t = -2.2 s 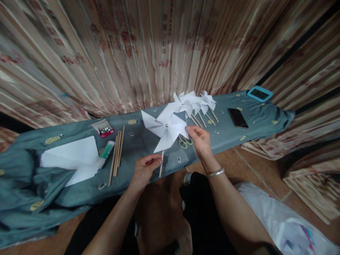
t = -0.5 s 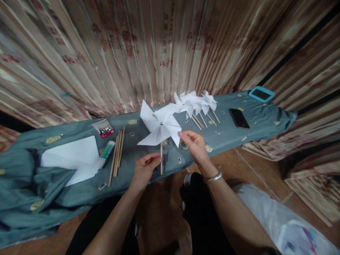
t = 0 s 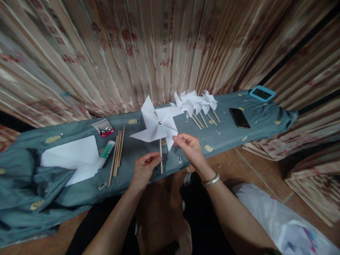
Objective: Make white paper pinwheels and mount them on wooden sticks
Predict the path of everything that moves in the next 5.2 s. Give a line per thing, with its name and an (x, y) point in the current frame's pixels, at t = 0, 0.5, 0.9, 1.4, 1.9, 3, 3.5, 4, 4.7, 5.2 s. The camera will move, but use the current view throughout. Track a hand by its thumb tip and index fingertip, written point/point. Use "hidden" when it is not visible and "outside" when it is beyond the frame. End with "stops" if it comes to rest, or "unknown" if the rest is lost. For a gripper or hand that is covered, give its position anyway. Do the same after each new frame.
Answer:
white paper pinwheel on a wooden stick: (159, 124) (160, 124) (160, 124) (161, 124) (163, 124) (178, 111) (182, 105) (178, 107) (175, 109) (175, 109)
left hand: (164, 157)/(161, 155) (164, 157)/(161, 154) (164, 157)/(160, 154) (165, 157)/(161, 154) (165, 158)/(162, 155) (158, 161)/(156, 156) (141, 164)/(142, 160) (127, 165)/(129, 163) (86, 175)/(90, 167) (89, 173)/(95, 169)
right hand: (173, 137)/(174, 144) (169, 139)/(171, 147) (165, 142)/(168, 149) (162, 143)/(165, 151) (158, 145)/(164, 153) (175, 140)/(175, 142) (189, 119)/(192, 119) (187, 119)/(191, 120) (121, 185)/(118, 188) unknown

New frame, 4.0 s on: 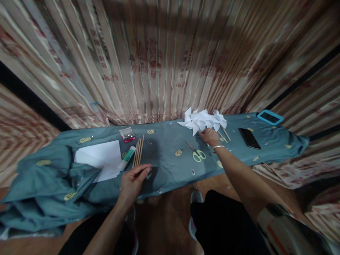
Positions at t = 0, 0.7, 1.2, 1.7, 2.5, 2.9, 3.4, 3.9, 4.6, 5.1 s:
square white paper sheet: (101, 157) (101, 157) (101, 157) (101, 157) (101, 157) (101, 157) (101, 157) (103, 160) (123, 138) (166, 141)
left hand: (152, 168)/(152, 166) (112, 174)/(115, 167) (115, 172)/(118, 169) (107, 173)/(111, 172) (106, 179)/(110, 179) (103, 178)/(107, 178) (102, 177)/(107, 177) (101, 177)/(105, 174) (100, 176)/(98, 162) (145, 169)/(144, 152)
right hand: (200, 133)/(204, 134) (145, 186)/(141, 189) outside unknown

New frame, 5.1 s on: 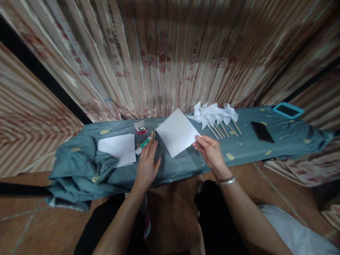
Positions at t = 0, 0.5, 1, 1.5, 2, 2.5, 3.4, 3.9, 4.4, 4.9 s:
square white paper sheet: (177, 132) (180, 151) (179, 149) (175, 148) (175, 148) (175, 148) stops
left hand: (158, 157)/(157, 142) (171, 157)/(177, 154) (175, 157)/(174, 147) (183, 166)/(184, 153) (184, 167)/(182, 153) (185, 167)/(182, 153) (184, 166)/(182, 153) (178, 172)/(176, 157) (171, 177)/(172, 162) (170, 177)/(172, 162)
right hand: (196, 137)/(196, 139) (201, 154)/(199, 143) (192, 149)/(189, 148) (187, 145)/(186, 145) (188, 145)/(186, 145) (187, 144)/(186, 145) (184, 151)/(188, 141) (196, 149)/(198, 138) stops

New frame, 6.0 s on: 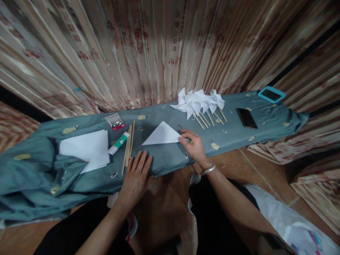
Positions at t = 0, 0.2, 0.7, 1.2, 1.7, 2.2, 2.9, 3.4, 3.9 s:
square white paper sheet: (163, 135) (169, 127) (161, 135) (157, 137) (158, 139) (161, 145) stops
left hand: (150, 172)/(152, 158) (153, 170)/(154, 154) (160, 162)/(163, 147) (162, 154)/(168, 144) (157, 151)/(161, 150) (159, 158)/(164, 156) (154, 160)/(156, 155) (154, 154)/(151, 144) (165, 163)/(171, 151)
right hand: (180, 137)/(180, 139) (182, 136)/(181, 137) (169, 153)/(167, 152) (167, 155)/(166, 154) (169, 153)/(165, 150) (178, 152)/(168, 145) (174, 156)/(171, 155) (176, 150)/(173, 143) (175, 149)/(172, 142)

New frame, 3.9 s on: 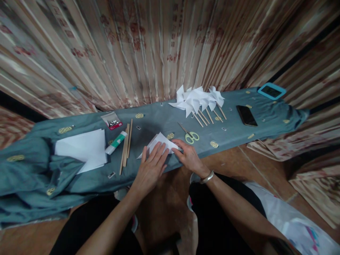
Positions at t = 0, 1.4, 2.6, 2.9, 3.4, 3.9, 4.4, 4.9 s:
left hand: (163, 162)/(169, 150) (166, 163)/(164, 147) (167, 163)/(164, 148) (166, 163)/(163, 147) (166, 164)/(164, 148) (159, 168)/(156, 151) (149, 178)/(145, 159) (145, 184)/(141, 164)
right hand: (173, 148)/(170, 141) (172, 148)/(169, 144) (165, 150)/(169, 138) (174, 149)/(176, 137) (177, 155)/(169, 149) (174, 159)/(166, 153) stops

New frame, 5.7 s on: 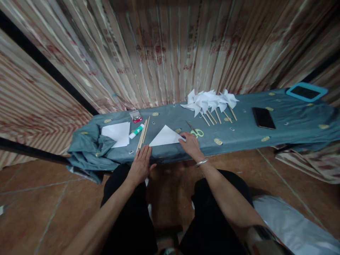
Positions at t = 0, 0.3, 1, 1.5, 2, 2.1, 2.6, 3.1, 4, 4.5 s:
square white paper sheet: (166, 137) (167, 137) (173, 134) (175, 139) (173, 135) (172, 135) (162, 122) (158, 117) (155, 117) (155, 117)
scissors with light green handles: (194, 131) (194, 131) (194, 131) (194, 131) (193, 132) (192, 131) (186, 127) (177, 130) (169, 142) (164, 143)
left hand: (155, 163)/(152, 148) (157, 160)/(152, 145) (166, 137)/(167, 143) (166, 142)/(166, 140) (163, 138)/(164, 138) (162, 137)/(163, 138) (158, 129)/(156, 127) (162, 125)/(160, 124) (160, 123)/(157, 121) (160, 124)/(158, 122)
right hand: (181, 139)/(178, 137) (183, 138)/(180, 138) (190, 136)/(190, 136) (200, 133)/(200, 131) (194, 134)/(196, 131) (194, 134)/(196, 131) (187, 130)/(190, 129) (178, 131)/(177, 134) (168, 146)/(166, 145) (163, 148)/(162, 147)

